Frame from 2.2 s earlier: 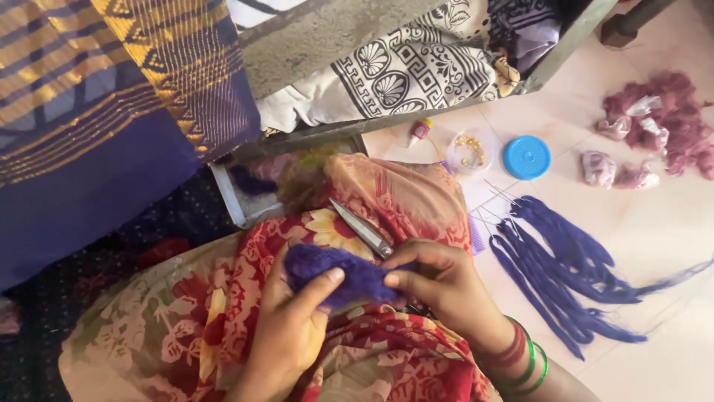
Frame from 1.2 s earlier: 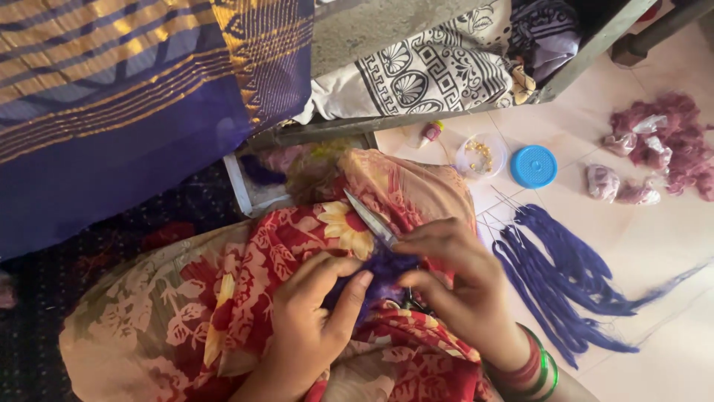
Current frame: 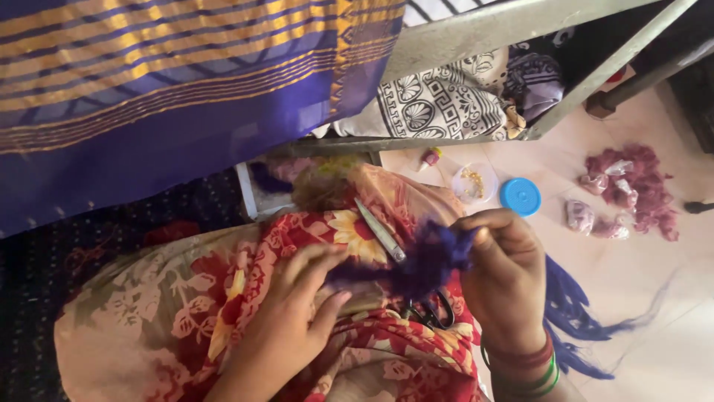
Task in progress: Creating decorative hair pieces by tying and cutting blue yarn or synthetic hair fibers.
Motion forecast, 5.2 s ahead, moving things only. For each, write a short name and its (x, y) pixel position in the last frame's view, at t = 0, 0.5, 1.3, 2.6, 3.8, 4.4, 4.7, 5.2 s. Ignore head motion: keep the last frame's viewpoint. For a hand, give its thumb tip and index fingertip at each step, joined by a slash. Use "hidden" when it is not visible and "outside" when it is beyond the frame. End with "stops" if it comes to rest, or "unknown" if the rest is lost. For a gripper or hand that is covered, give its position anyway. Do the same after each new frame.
fluffy blue fiber clump: (424, 262) (397, 275) (391, 263) (370, 291) (388, 305) (359, 290) (368, 307) (370, 283)
left hand: (347, 294)/(346, 248) (382, 271)/(380, 258) (376, 293)/(368, 287) (311, 260)/(348, 260) (366, 286)/(360, 272) (361, 300)/(358, 282) (320, 288)/(325, 273) (365, 309)/(362, 291)
right hand: (484, 232)/(476, 225) (450, 260)/(454, 244) (398, 301)/(419, 277) (404, 272)/(401, 270) (387, 278)/(374, 278) (388, 289)/(387, 279) (398, 301)/(400, 291) (399, 294)/(399, 292)

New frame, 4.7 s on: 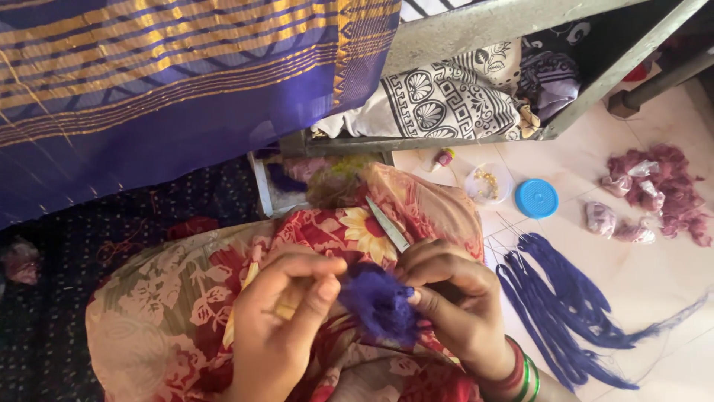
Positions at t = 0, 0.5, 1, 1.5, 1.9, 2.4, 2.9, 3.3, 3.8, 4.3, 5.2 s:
fluffy blue fiber clump: (377, 303) (379, 279) (381, 292) (356, 277) (376, 278) (377, 269) (378, 310) (365, 287) (380, 271) (375, 292) (367, 298)
left hand: (330, 283)/(335, 269) (373, 304)/(370, 286) (356, 294)/(351, 284) (352, 299)/(345, 293) (371, 307)/(354, 281) (360, 296)/(364, 277) (355, 296)/(354, 292) (356, 301)/(349, 287) (364, 298)/(363, 280) (343, 290)/(334, 277) (372, 308)/(357, 289)
right hand: (407, 298)/(408, 288) (408, 291)/(406, 288) (411, 305)/(411, 297) (386, 294)/(385, 276) (392, 291)/(398, 279) (406, 275)/(413, 266) (404, 291)/(407, 282) (391, 283)/(390, 273) (383, 290)/(381, 293) (401, 280)/(403, 266) (391, 290)/(387, 279)

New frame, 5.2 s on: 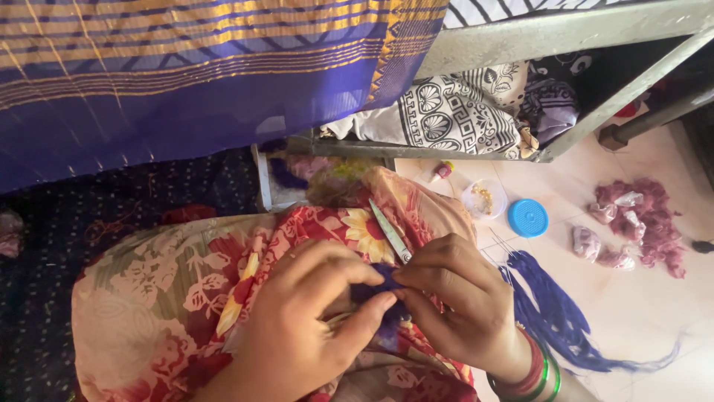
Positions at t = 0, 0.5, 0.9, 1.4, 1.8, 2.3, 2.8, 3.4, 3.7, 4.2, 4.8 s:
fluffy blue fiber clump: (379, 293) (387, 302) (396, 295) (396, 271) (382, 286) (378, 290) (389, 275) (382, 280) (364, 283) (376, 299) (358, 289)
left hand: (385, 303)/(371, 282) (357, 274)/(344, 262) (372, 290)/(368, 276) (367, 290)/(360, 279) (383, 285)/(374, 276) (370, 288)/(363, 284) (377, 280)/(373, 261) (357, 261)/(366, 232) (375, 280)/(368, 262) (359, 286)/(370, 281) (341, 237)/(343, 241)
right hand: (400, 288)/(400, 275) (412, 305)/(418, 293) (416, 282)/(416, 264) (419, 274)/(426, 270) (409, 278)/(416, 270) (400, 281)/(403, 254) (409, 285)/(399, 266) (410, 270)/(413, 261) (401, 273)/(404, 243) (417, 254)/(406, 255) (386, 325)/(385, 322)

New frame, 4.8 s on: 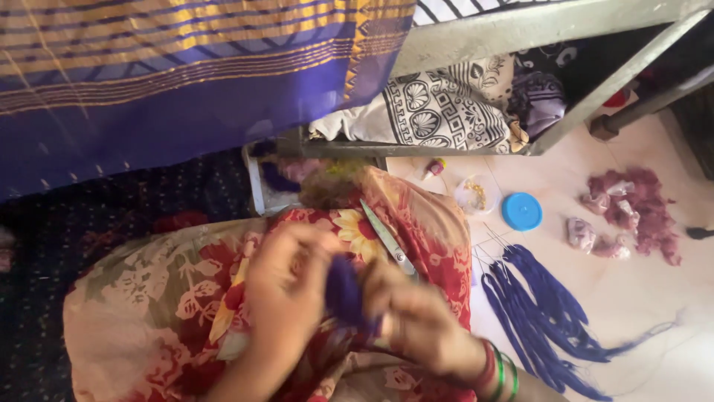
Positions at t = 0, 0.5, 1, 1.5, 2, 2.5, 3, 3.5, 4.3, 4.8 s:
fluffy blue fiber clump: (345, 293) (376, 273) (309, 267) (370, 265) (376, 266) (401, 270) (374, 289) (412, 260) (381, 267) (380, 264)
left hand: (326, 241)/(328, 245) (365, 297)/(364, 272) (277, 279)/(279, 275) (323, 276)/(330, 262) (364, 268)/(364, 263) (359, 290)/(356, 274) (334, 249)/(342, 255) (372, 272)/(369, 260) (377, 272)/(377, 258) (354, 251)/(358, 260)
right hand: (373, 327)/(373, 324) (417, 253)/(403, 258) (463, 265)/(449, 247) (419, 265)/(417, 251) (397, 275)/(392, 227) (461, 250)/(458, 247) (388, 281)/(379, 284) (434, 235)/(438, 241) (398, 281)/(398, 268) (420, 287)/(413, 240)

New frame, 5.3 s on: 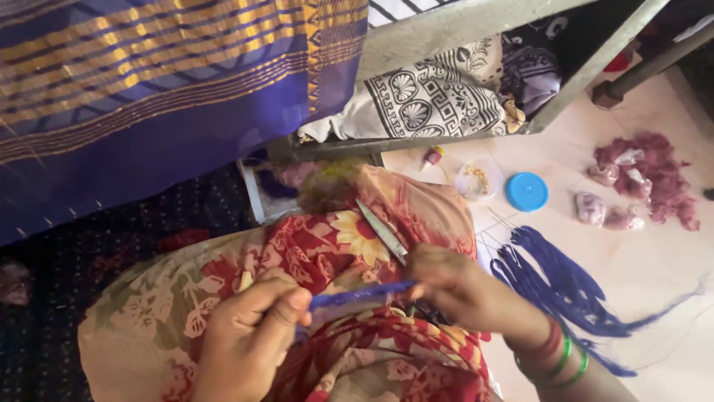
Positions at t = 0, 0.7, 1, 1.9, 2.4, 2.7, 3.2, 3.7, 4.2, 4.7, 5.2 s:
fluffy blue fiber clump: (355, 297) (329, 271) (320, 278) (354, 252) (369, 285) (356, 296) (337, 260) (373, 262) (352, 250) (371, 284) (354, 283)
left hand: (301, 296)/(307, 319) (303, 263)/(318, 299) (256, 241)/(303, 243) (355, 281)/(356, 264) (344, 286)/(347, 275) (363, 315)/(337, 246) (214, 294)/(226, 276) (356, 287)/(358, 275) (228, 268)/(254, 265) (321, 281)/(318, 286) (316, 279)/(317, 283)
right hand: (413, 296)/(416, 296) (394, 240)/(393, 224) (350, 280)/(346, 280) (366, 269)/(366, 269) (426, 210)/(424, 210) (365, 294)/(345, 231) (466, 217)/(459, 219) (427, 241)/(422, 232) (501, 219)/(502, 206) (494, 215)/(495, 204) (464, 223)/(459, 215)

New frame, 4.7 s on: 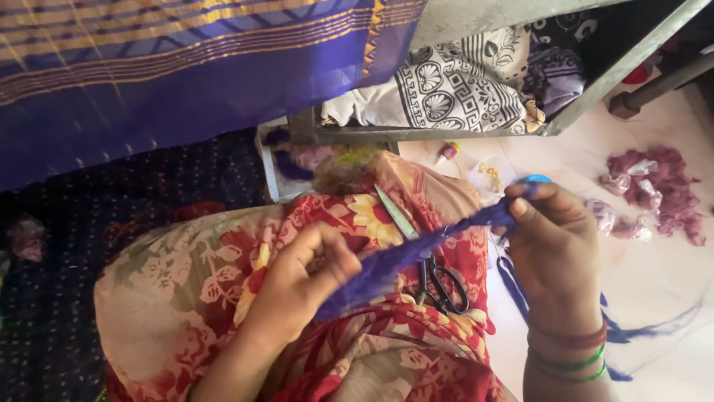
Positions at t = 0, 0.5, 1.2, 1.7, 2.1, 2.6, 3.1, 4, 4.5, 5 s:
fluffy blue fiber clump: (393, 261) (374, 260) (393, 251) (373, 270) (316, 249) (335, 234) (404, 237) (383, 209) (396, 236) (395, 230)
left hand: (344, 253)/(340, 258) (339, 251)/(339, 255) (349, 256)/(354, 242) (328, 237)/(322, 240) (220, 226)/(214, 229) (206, 235)/(195, 240) (353, 270)/(352, 276) (177, 234)/(168, 214) (389, 241)/(395, 231) (389, 243)/(393, 237)
right hand: (521, 204)/(523, 192) (488, 212)/(482, 203) (406, 254)/(388, 260) (400, 277)/(399, 295) (428, 266)/(424, 279) (471, 235)/(464, 247) (483, 202)/(472, 221) (482, 199)/(471, 201) (442, 209)/(436, 230) (438, 230)/(434, 215)

